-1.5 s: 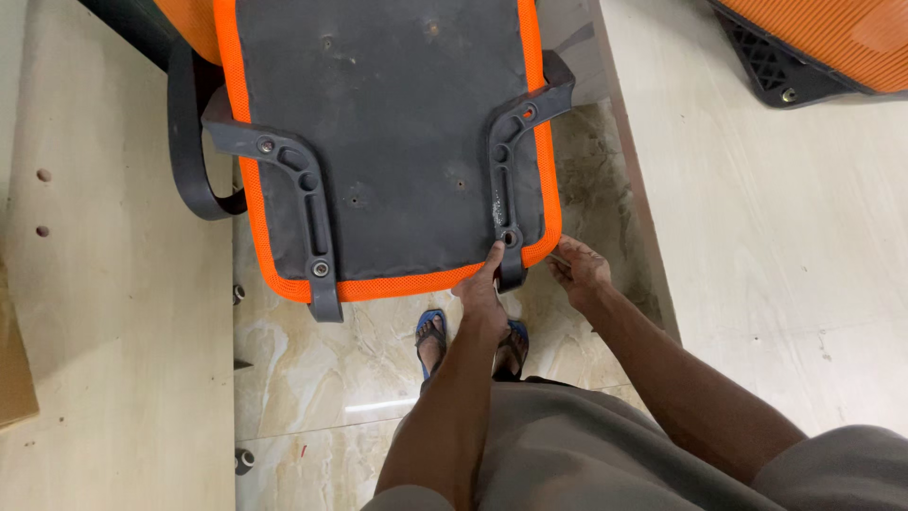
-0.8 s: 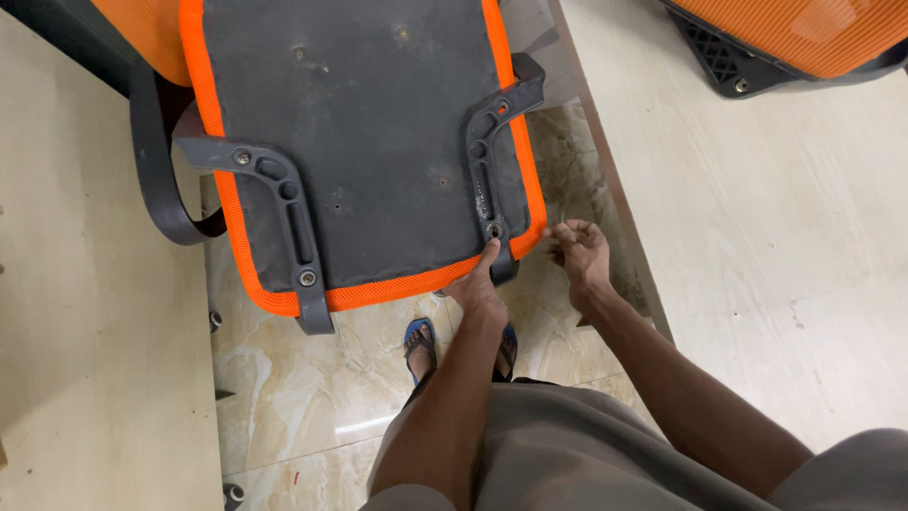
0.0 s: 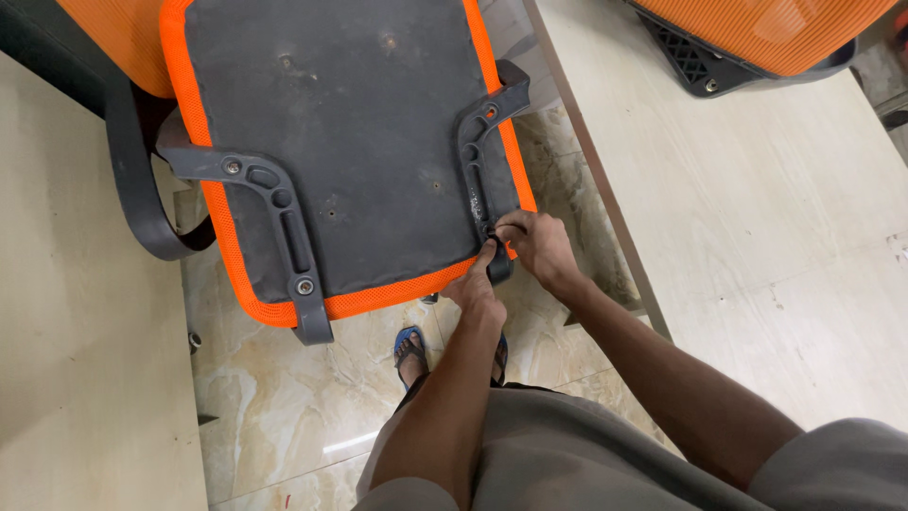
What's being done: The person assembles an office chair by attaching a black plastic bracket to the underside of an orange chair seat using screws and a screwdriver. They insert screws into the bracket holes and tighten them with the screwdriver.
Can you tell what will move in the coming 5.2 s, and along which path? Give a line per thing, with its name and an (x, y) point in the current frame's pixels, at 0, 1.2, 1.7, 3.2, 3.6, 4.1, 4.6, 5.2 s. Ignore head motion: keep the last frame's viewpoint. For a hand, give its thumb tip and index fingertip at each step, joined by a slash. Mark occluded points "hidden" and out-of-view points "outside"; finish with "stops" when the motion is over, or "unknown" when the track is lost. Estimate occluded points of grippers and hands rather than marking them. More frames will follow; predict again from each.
right hand: (503, 230)/(501, 226) (485, 220)/(508, 225) (495, 229)/(491, 224) (488, 226)/(500, 226) (485, 233)/(505, 217) (494, 235)/(497, 230) (489, 220)/(502, 223) (499, 240)/(496, 228)

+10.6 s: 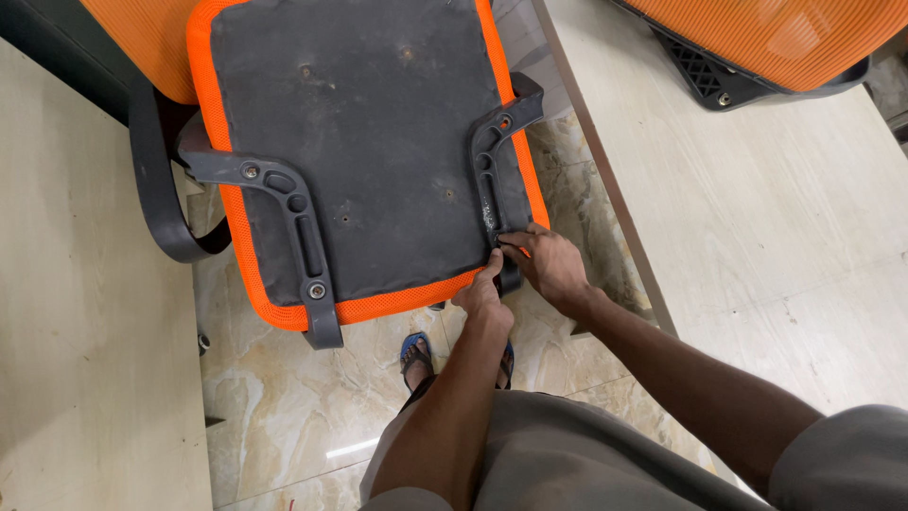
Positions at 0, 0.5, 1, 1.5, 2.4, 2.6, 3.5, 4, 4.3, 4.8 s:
small metal screw: (501, 240) (508, 236) (511, 239) (528, 245) (525, 237) (551, 240) (538, 263) (525, 295) hidden hidden
left hand: (501, 253)/(466, 281) (502, 252)/(468, 281) (503, 252)/(472, 281) (513, 249)/(491, 279) (507, 247)/(490, 262) (507, 246)/(491, 257) (504, 248)/(473, 271) (505, 241)/(480, 257) (507, 243)/(472, 265) (471, 243)/(486, 264)
right hand: (506, 250)/(504, 239) (512, 237)/(513, 235) (514, 243)/(519, 246) (531, 234)/(527, 242) (524, 244)/(516, 231) (548, 234)/(548, 234) (547, 260)/(544, 261) (532, 292)/(531, 290) (536, 281)/(532, 293) (519, 298)/(523, 293)

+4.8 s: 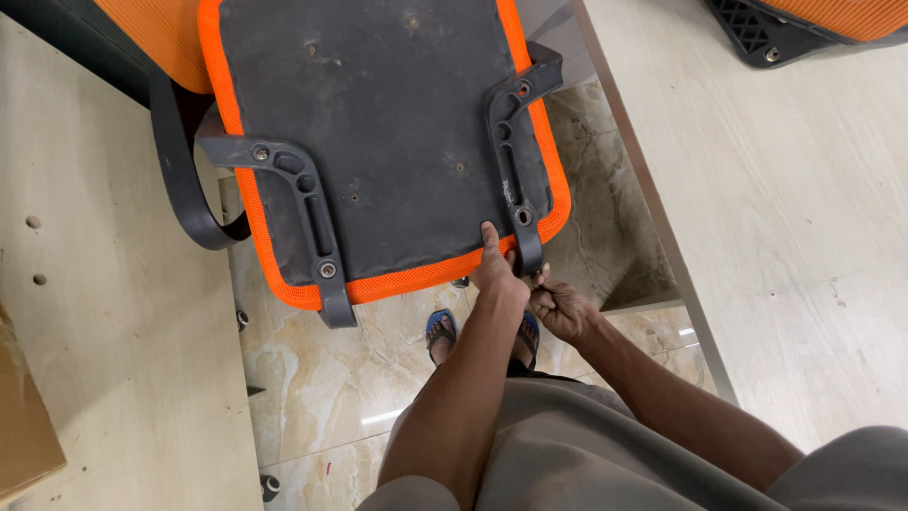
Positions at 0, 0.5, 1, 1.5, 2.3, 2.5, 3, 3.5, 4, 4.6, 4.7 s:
small metal screw: hidden hidden hidden hidden hidden hidden hidden hidden hidden (571, 230) (550, 216)
left hand: (484, 225)/(501, 245) (487, 227)/(483, 247) (491, 225)/(482, 256) (512, 236)/(495, 241) (505, 228)/(495, 240) (506, 232)/(498, 240) (509, 224)/(499, 232) (510, 221)/(504, 236) (509, 221)/(504, 237) (511, 224)/(490, 231) (512, 225)/(495, 235)
right hand: (536, 280)/(541, 275) (547, 229)/(566, 209) (535, 214)/(535, 187) (530, 224)/(524, 191) (534, 234)/(531, 216) (538, 227)/(530, 225) (557, 258)/(527, 285) (560, 228)/(520, 257) (558, 236)/(528, 265) (583, 232)/(578, 228) (562, 216)/(570, 211)

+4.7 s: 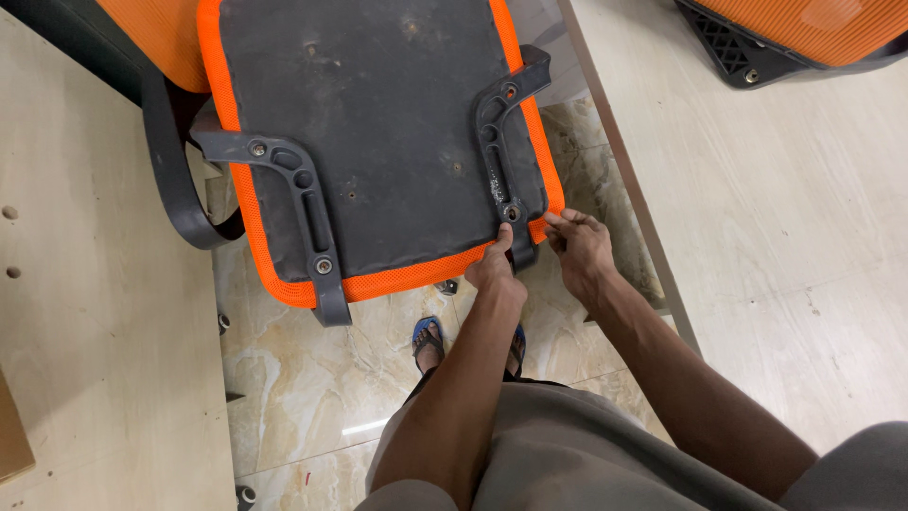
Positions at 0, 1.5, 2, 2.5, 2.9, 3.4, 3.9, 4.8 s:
small metal screw: (545, 217) (528, 180) (528, 189) (513, 213) stops
right hand: (557, 217)/(564, 213) (533, 188)/(538, 168) (536, 185)/(532, 193) (519, 213)/(520, 211) (519, 211)/(527, 208) (557, 198)/(560, 203) (536, 209)/(542, 201) (516, 215)/(526, 209)

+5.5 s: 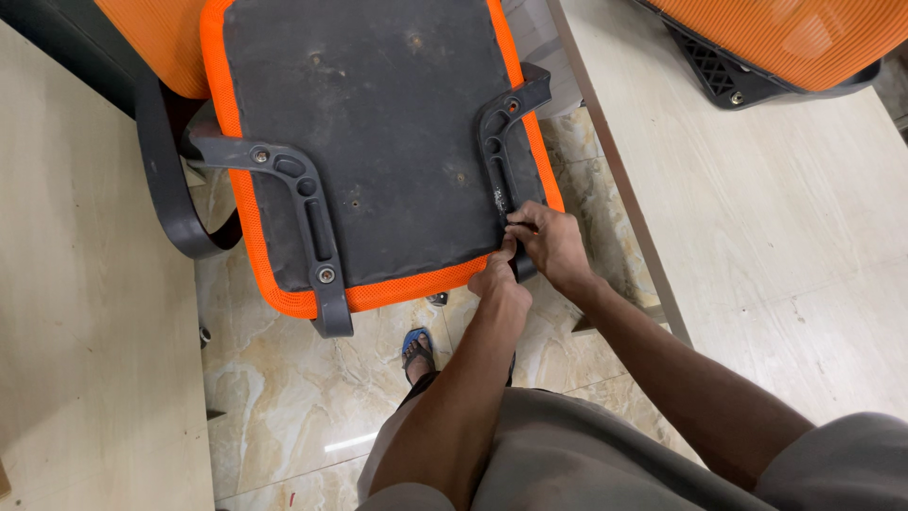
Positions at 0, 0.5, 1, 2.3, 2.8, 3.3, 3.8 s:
right hand: (508, 228)/(513, 219) (518, 222)/(520, 213) (523, 224)/(523, 217) (514, 222)/(513, 206) (518, 228)/(521, 222) (525, 215)/(525, 210) (521, 223)/(522, 216)

